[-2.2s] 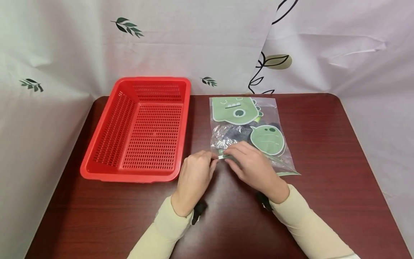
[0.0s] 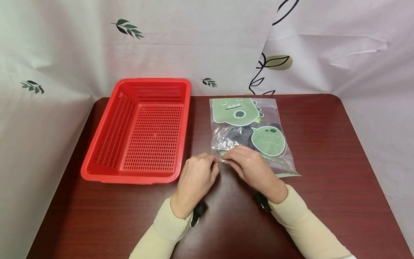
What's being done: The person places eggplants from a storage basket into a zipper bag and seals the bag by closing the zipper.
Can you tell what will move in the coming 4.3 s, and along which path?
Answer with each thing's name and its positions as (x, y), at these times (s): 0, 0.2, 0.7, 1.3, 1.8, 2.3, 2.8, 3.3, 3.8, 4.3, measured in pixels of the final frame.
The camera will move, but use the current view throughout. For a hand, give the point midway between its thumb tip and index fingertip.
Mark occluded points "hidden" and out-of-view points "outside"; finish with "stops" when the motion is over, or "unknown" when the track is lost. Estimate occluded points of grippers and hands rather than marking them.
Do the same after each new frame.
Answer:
right hand: (221, 162) (222, 161) (224, 161) (227, 160) (229, 159) (231, 159) (234, 159) (237, 159) (240, 159) (242, 158)

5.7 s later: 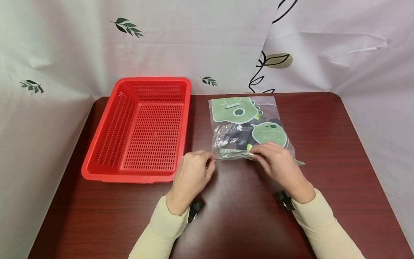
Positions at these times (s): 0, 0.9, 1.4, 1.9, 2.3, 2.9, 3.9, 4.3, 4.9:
right hand: (249, 155) (255, 154) (258, 154) (263, 155) (265, 154) (269, 154) (275, 155) (277, 155) (282, 155)

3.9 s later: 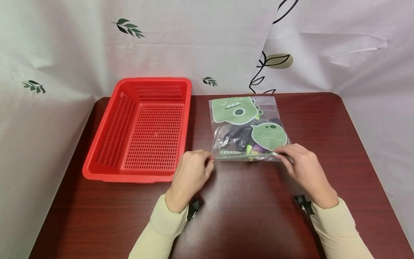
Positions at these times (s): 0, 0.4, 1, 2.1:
right hand: (275, 155) (277, 155) (282, 155) (291, 155)

